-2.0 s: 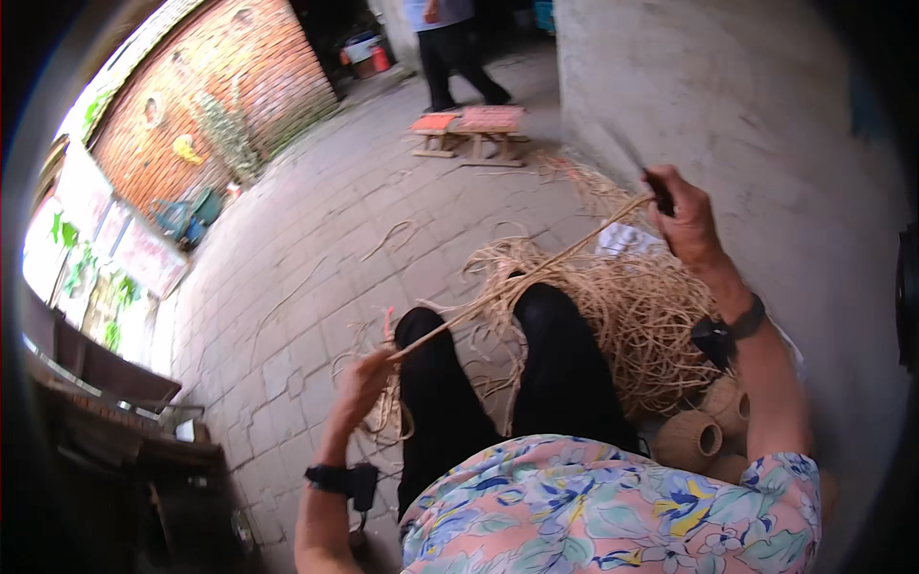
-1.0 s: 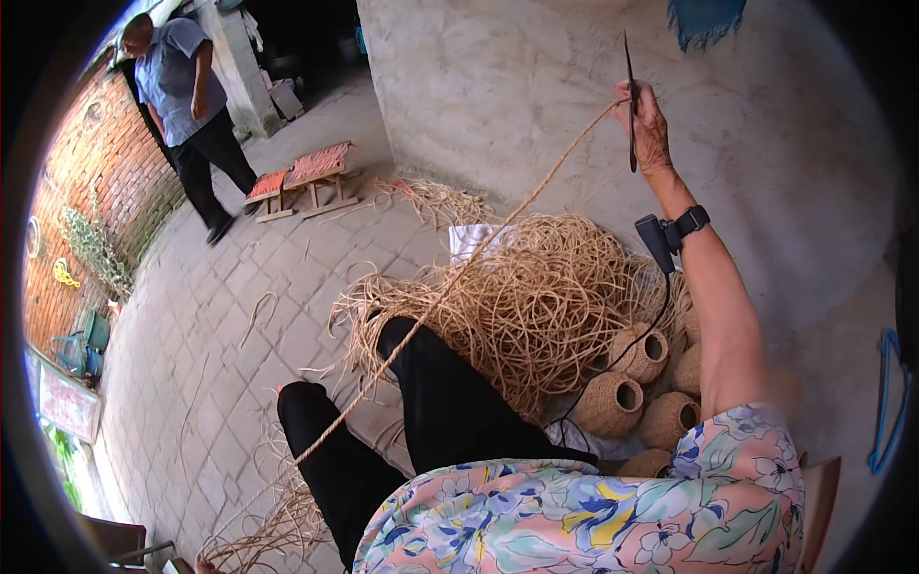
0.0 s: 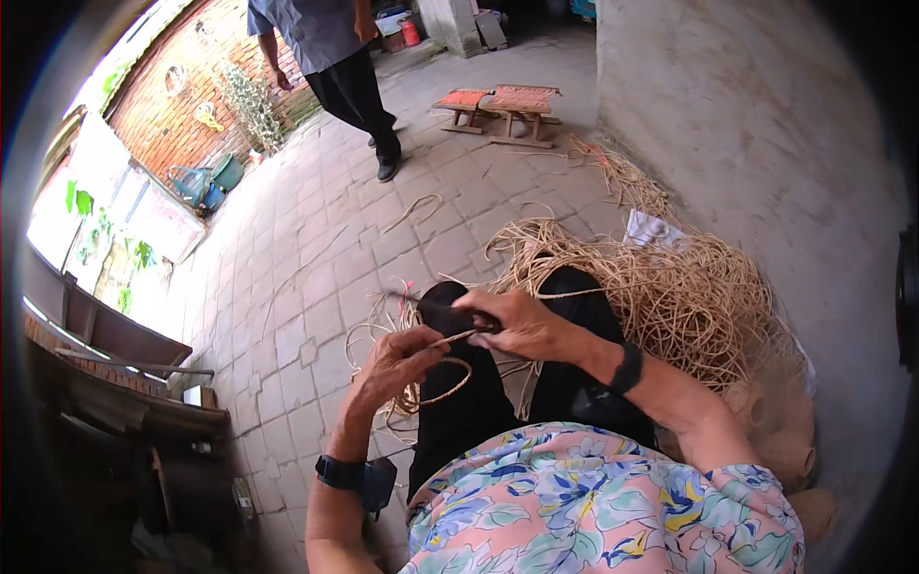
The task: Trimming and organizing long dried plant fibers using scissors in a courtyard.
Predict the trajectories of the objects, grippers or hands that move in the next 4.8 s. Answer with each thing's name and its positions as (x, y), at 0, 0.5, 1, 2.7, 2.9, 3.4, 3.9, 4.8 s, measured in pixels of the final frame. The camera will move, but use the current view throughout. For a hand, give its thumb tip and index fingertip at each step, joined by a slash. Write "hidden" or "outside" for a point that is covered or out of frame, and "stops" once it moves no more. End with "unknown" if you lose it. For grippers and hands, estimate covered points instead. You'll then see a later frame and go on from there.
dark metal scissors: (452, 314) (696, 133) (631, 290) (564, 321) (594, 319) (544, 331) (462, 301) (532, 300)
long twisted fiber cord: (442, 352) (462, 319) (432, 338) (447, 325) (394, 319) (376, 331) (407, 329) (428, 345)
left hand: (440, 351)/(442, 355) (424, 355)/(425, 349) (419, 322)/(421, 327) (443, 346)/(442, 343) (355, 316)/(355, 319) (314, 272)/(317, 267) (393, 263)/(394, 258) (413, 356)/(413, 345)
right hand: (478, 336)/(453, 306) (680, 161)/(676, 129) (621, 302)/(610, 292) (568, 327)/(559, 339) (597, 316)/(581, 326) (538, 364)/(526, 332) (447, 346)/(431, 296) (524, 339)/(501, 311)

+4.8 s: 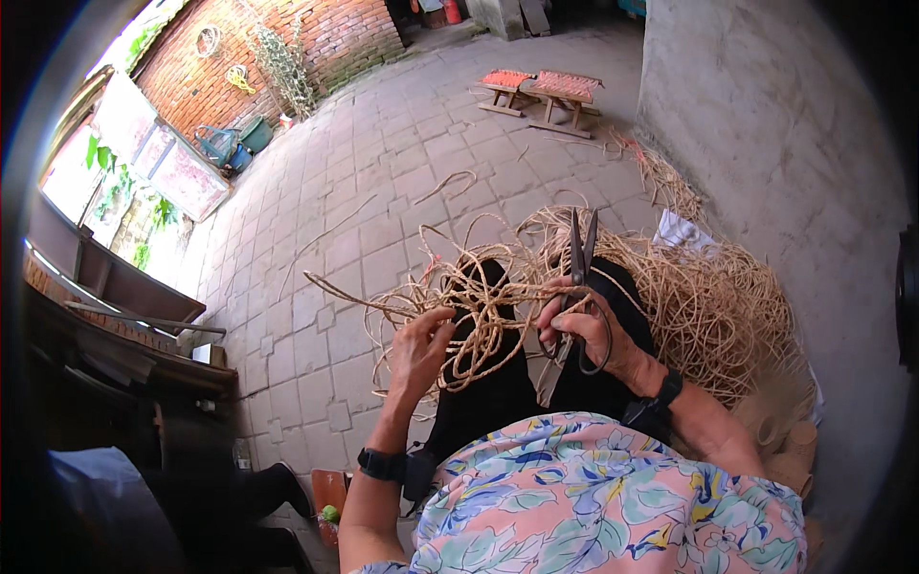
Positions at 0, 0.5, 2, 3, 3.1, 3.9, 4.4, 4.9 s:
dark metal scissors: (580, 281) (590, 286) (666, 209) (621, 237) (556, 255) (803, 271) (697, 259) (577, 282)
long twisted fiber cord: (467, 316) (469, 314) (468, 309) (481, 312) (491, 315) (459, 316) (469, 292) (504, 290)
left hand: (448, 326)/(448, 315) (477, 336)/(474, 340) (304, 272)/(308, 256) (402, 249)/(414, 234) (442, 241)/(456, 224) (279, 282)/(280, 273) (376, 227)/(386, 246) (526, 289)/(522, 310)
right hand: (568, 320)/(547, 289) (575, 319)/(555, 293) (650, 250)/(636, 216) (610, 250)/(602, 221) (555, 288)/(542, 269) (800, 267)/(804, 262) (693, 287)/(685, 268) (591, 321)/(568, 308)

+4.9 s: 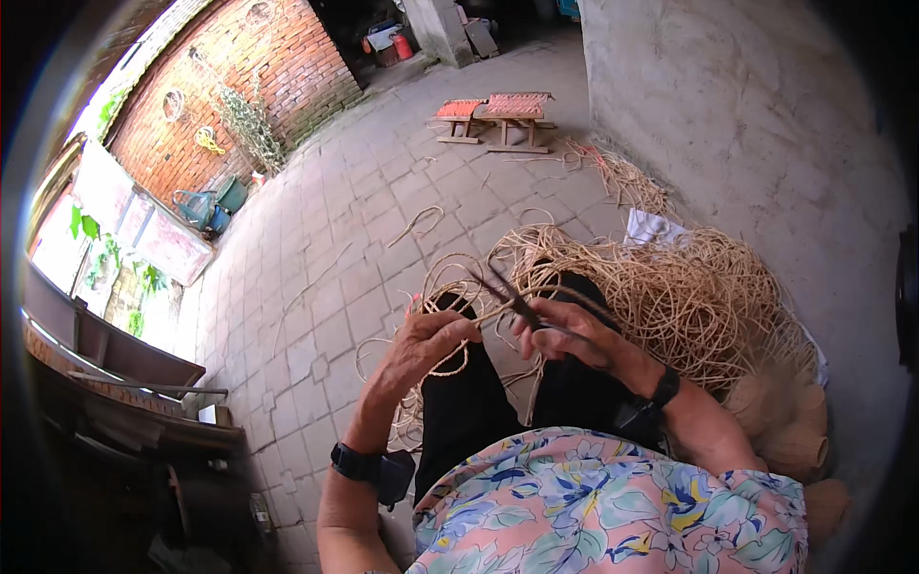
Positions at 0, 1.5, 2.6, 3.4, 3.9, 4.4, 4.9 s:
dark metal scissors: (521, 307) (770, 237) (721, 192) (742, 247) (565, 358) (516, 338) (521, 342)
long twisted fiber cord: (452, 327) (381, 361) (410, 350) (449, 345) (442, 340) (475, 344) (479, 352)
left hand: (469, 323)/(473, 342) (295, 330)/(293, 320) (299, 362)/(299, 356) (436, 359)/(436, 354) (424, 345)/(434, 356) (455, 356)/(465, 364) (460, 360)/(466, 368)
right hand: (538, 342)/(519, 333) (768, 252)/(773, 240) (728, 214)/(727, 191) (739, 258)/(745, 245) (577, 385)/(569, 372) (519, 352)/(519, 360) (515, 366)/(518, 353)

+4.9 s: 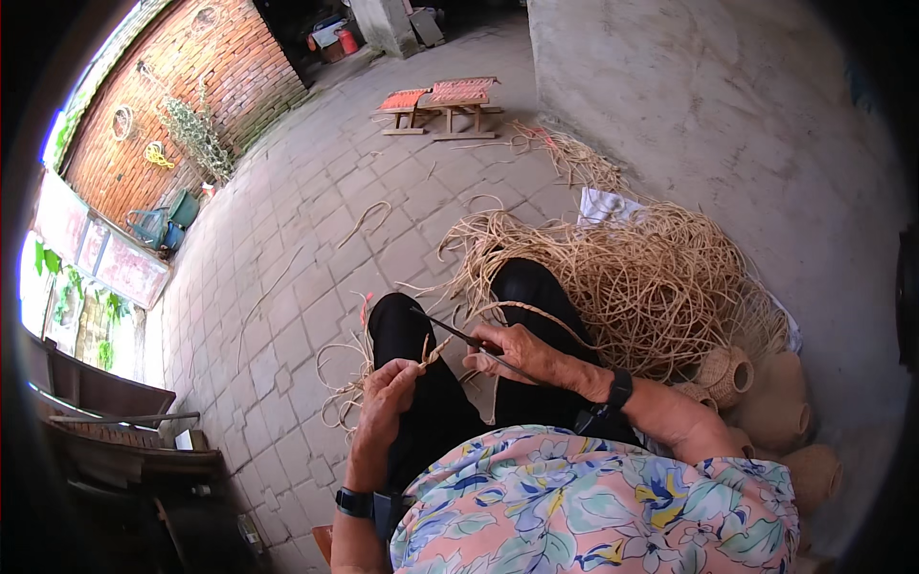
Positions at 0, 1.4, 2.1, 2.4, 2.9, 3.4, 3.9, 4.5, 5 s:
dark metal scissors: (474, 342) (573, 213) (415, 318) (390, 313) (612, 162) (678, 153) (662, 162) (587, 174) (657, 159)
long twisted fiber cord: (431, 356) (357, 409) (386, 390) (384, 412) (333, 399) (401, 360) (412, 324) (336, 402) (333, 413)
left hand: (412, 366)/(420, 373) (354, 368)/(354, 368) (372, 384)/(375, 367) (373, 407)/(378, 402) (266, 435)/(265, 432) (367, 328)/(369, 316) (379, 348)/(382, 348) (297, 411)/(306, 420) (295, 423)/(300, 429)
right hand: (468, 368)/(472, 353) (570, 212)/(561, 208) (416, 351)/(408, 331) (400, 338)/(386, 321) (602, 171)/(602, 161) (666, 169)/(667, 151) (651, 180)/(650, 163) (576, 196)/(573, 177) (643, 175)/(643, 160)

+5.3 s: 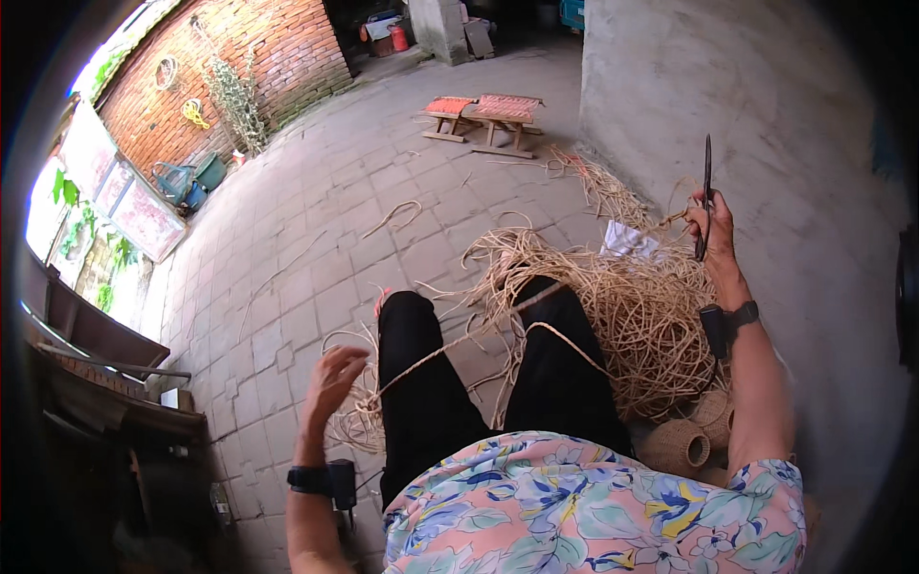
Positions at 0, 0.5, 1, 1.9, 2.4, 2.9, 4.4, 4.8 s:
dark metal scissors: (707, 198) (651, 211) (504, 305) (513, 327) (483, 334) (577, 130) (529, 259) (489, 297)
long twisted fiber cord: (395, 380) (463, 310) (470, 328) (494, 351) (480, 353) (350, 318) (383, 366) (401, 371)
left hand: (362, 363)/(365, 355) (455, 322)/(467, 336) (438, 314)/(461, 313) (483, 341)/(491, 356) (468, 332)/(475, 345) (342, 315)/(354, 315) (404, 346)/(399, 331) (315, 326)/(317, 319)
right hand: (693, 209)/(696, 196) (635, 229)/(637, 210) (514, 340)/(498, 322) (517, 357)/(513, 348) (492, 361)/(483, 333) (578, 148)/(575, 132) (564, 280)/(548, 245) (490, 339)/(473, 309)

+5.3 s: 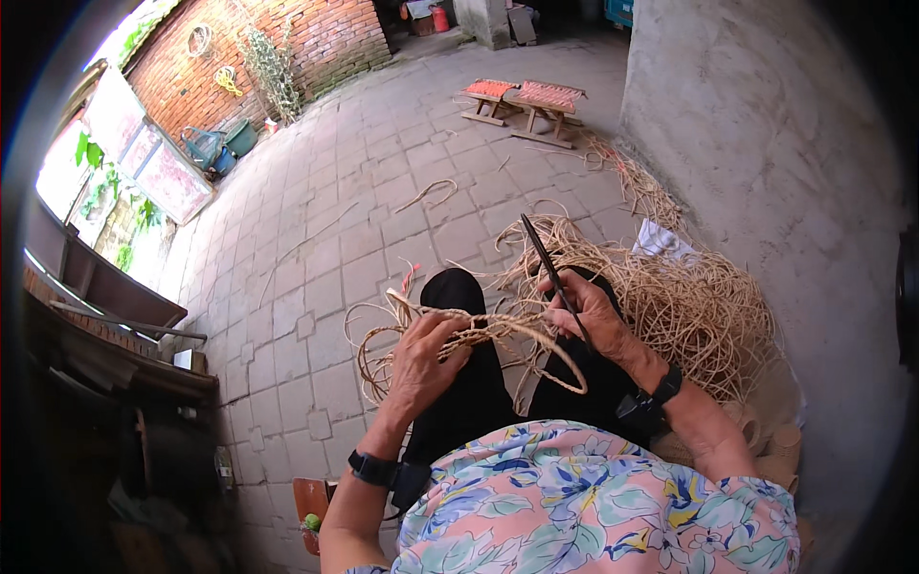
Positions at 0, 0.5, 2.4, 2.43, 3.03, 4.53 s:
dark metal scissors: (554, 278) (581, 264) (770, 250) (770, 250) (770, 249) (534, 238)
long twisted fiber cord: (459, 333) (439, 319) (431, 345) (419, 345) (392, 334) (447, 335)
left hand: (465, 346)/(463, 329) (451, 314)/(450, 322) (412, 322)/(421, 307) (397, 315)/(406, 304) (349, 307)/(352, 298) (388, 370)/(391, 358)
right hand: (549, 316)/(541, 291) (568, 288)/(567, 261) (758, 252)/(758, 245) (760, 255)/(758, 246) (762, 254)/(764, 254) (547, 257)/(548, 237)

